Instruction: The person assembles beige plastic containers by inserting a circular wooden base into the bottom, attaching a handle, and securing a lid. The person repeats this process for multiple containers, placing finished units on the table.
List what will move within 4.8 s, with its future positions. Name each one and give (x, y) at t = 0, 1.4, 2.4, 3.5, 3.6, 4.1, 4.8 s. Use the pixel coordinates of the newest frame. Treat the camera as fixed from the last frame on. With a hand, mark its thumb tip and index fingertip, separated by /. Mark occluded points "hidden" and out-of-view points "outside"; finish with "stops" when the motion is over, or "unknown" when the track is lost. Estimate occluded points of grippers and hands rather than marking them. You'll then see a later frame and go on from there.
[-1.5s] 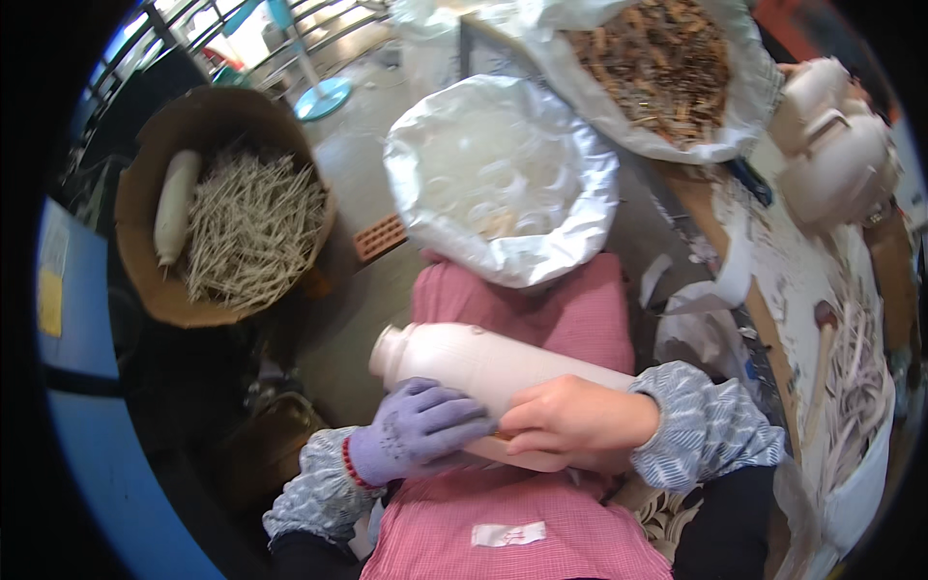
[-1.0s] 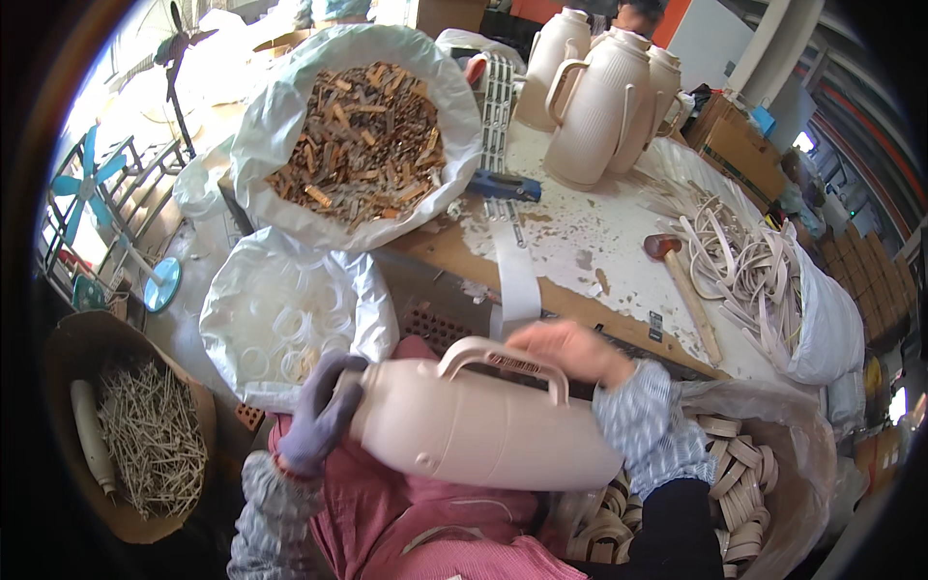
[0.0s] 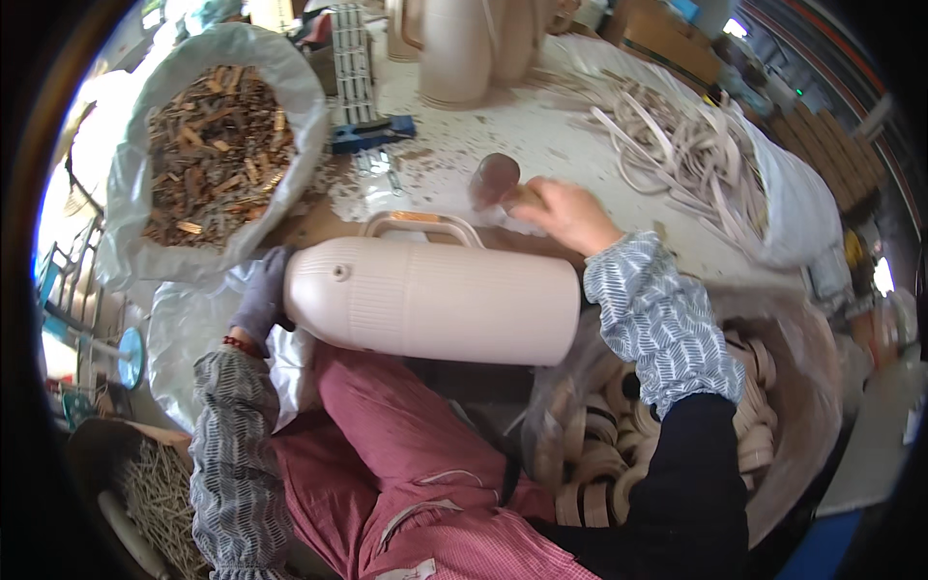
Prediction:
beige plastic thermos shell: (432, 302) (262, 453) (354, 570) outside outside outside outside
red mallet with wooden handle: (525, 196) (590, 231) stops
beige U-shaped carry handle: hidden hidden (502, 141) (234, 455) (244, 478) (238, 465) (233, 547)
left hand: (293, 325)/(287, 253) (162, 528)/(157, 505) (341, 551)/(331, 518) (278, 566)/(289, 566) (294, 575)/(303, 569) (299, 539)/(307, 532) (188, 567)/(175, 527)
right hand: (519, 210)/(534, 191) (351, 349)/(337, 351) (528, 187)/(509, 165) (292, 528)/(280, 519) (317, 531)/(299, 519) (357, 500)/(340, 471) (249, 481)/(199, 429)

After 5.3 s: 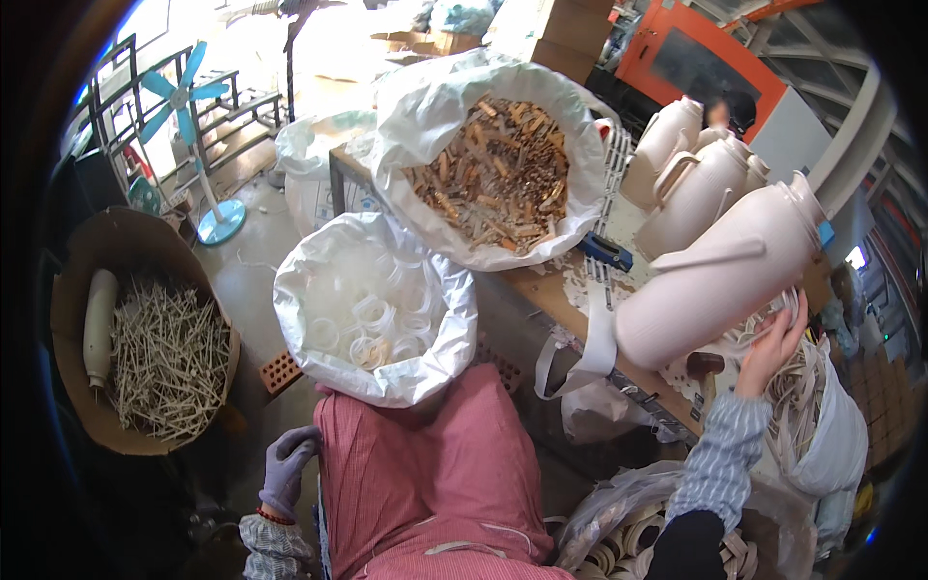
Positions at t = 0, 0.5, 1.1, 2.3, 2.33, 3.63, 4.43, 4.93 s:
beige plastic thermos shell: (718, 278) (675, 214) (692, 203) stops
beige plastic thermos shell: hidden hidden hidden (269, 456) (267, 460) (440, 371) (436, 373) (465, 380)
beige U-shaped carry handle: (710, 255) hidden hidden (711, 214) stops
left hand: (312, 446)/(317, 433) outside outside (189, 447)/(171, 432) (184, 448)/(173, 441) (515, 398)/(522, 318) (501, 443)/(517, 378) (501, 464)/(540, 410)
right hand: (780, 303)/(793, 288) (683, 214)/(686, 198) (421, 341)/(410, 334) (375, 400)/(372, 387) (376, 358)/(375, 352) (540, 373)/(533, 341) (492, 422)/(491, 409) (515, 450)/(512, 443)

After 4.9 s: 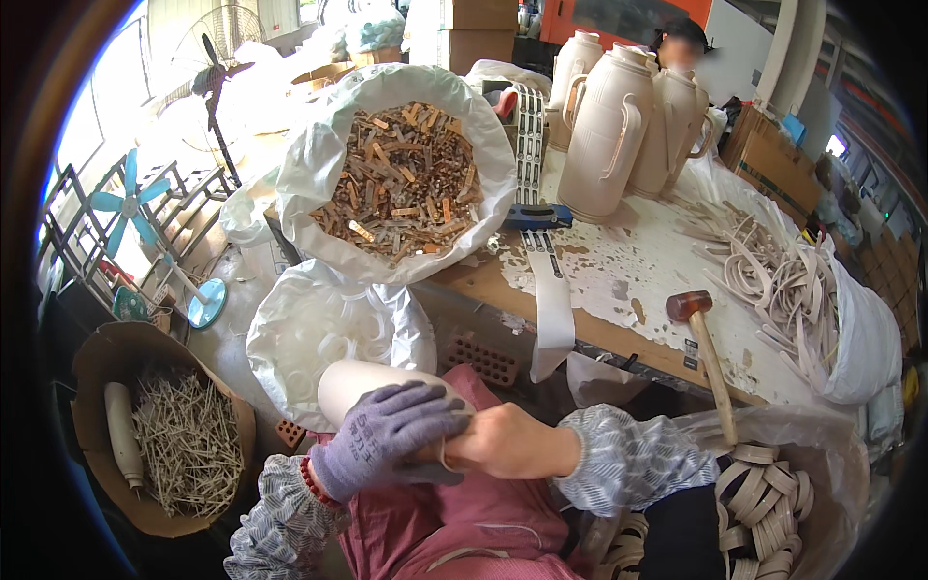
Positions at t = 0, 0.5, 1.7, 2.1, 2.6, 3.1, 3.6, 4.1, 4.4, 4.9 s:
beige plastic thermos shell: (380, 403) (329, 377) (331, 476) (337, 478) (342, 500) (375, 524) (434, 530) (419, 537) (419, 537) (411, 537)
narrow label sticker: hidden (551, 254) (360, 458) (362, 445) hidden hidden hidden hidden hidden hidden
copper handle trim strip: hidden hidden hidden hidden hidden hidden (461, 202) (366, 446) (379, 462) (397, 478)
left hand: (447, 474)/(461, 414) (292, 422)/(252, 400) (333, 428)/(327, 395) (354, 456)/(327, 397) (344, 417)/(324, 392) (330, 512)/(325, 500) (410, 489)/(400, 473) (371, 459)/(365, 437) (385, 475)/(370, 448) (391, 494)/(396, 469)
right hand: (462, 456)/(457, 450) (548, 255)/(546, 244) (374, 444)/(376, 445) (378, 437)/(381, 433) (358, 492)/(338, 441) (427, 231)/(432, 225) (458, 208)/(456, 185) (381, 451)/(370, 448) (397, 460)/(382, 450) (421, 479)/(410, 470)

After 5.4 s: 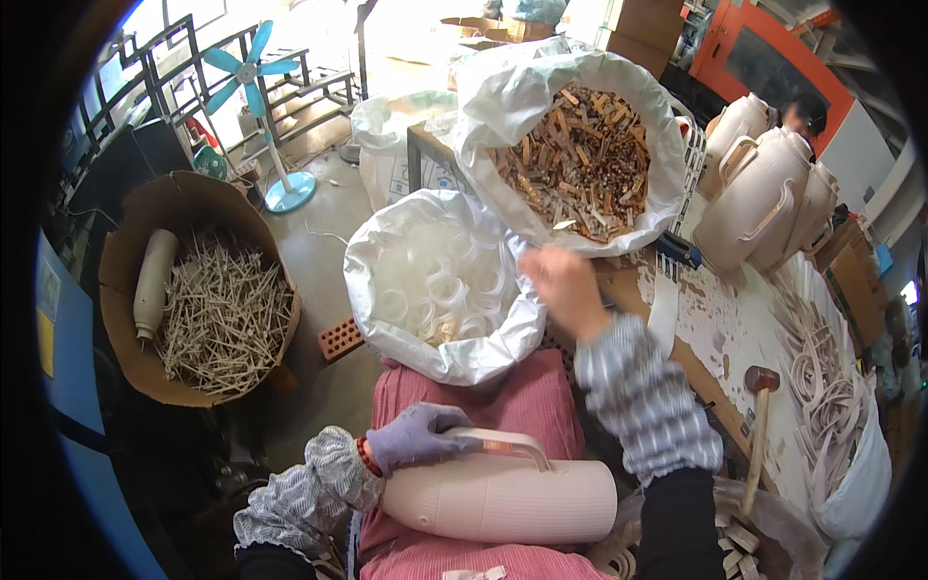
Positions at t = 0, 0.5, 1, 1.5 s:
beige plastic thermos shell: (493, 497) (471, 472) (458, 482) (451, 477)
copper handle trim strip: hidden (523, 230) (453, 452) (438, 508)
left hand: (473, 446)/(474, 435) (430, 459)/(437, 418) (446, 490)/(444, 443) (425, 529)/(417, 488)
right hand: (521, 267)/(524, 265) (520, 236)/(516, 227) (467, 466)/(462, 450) (461, 521)/(452, 512)

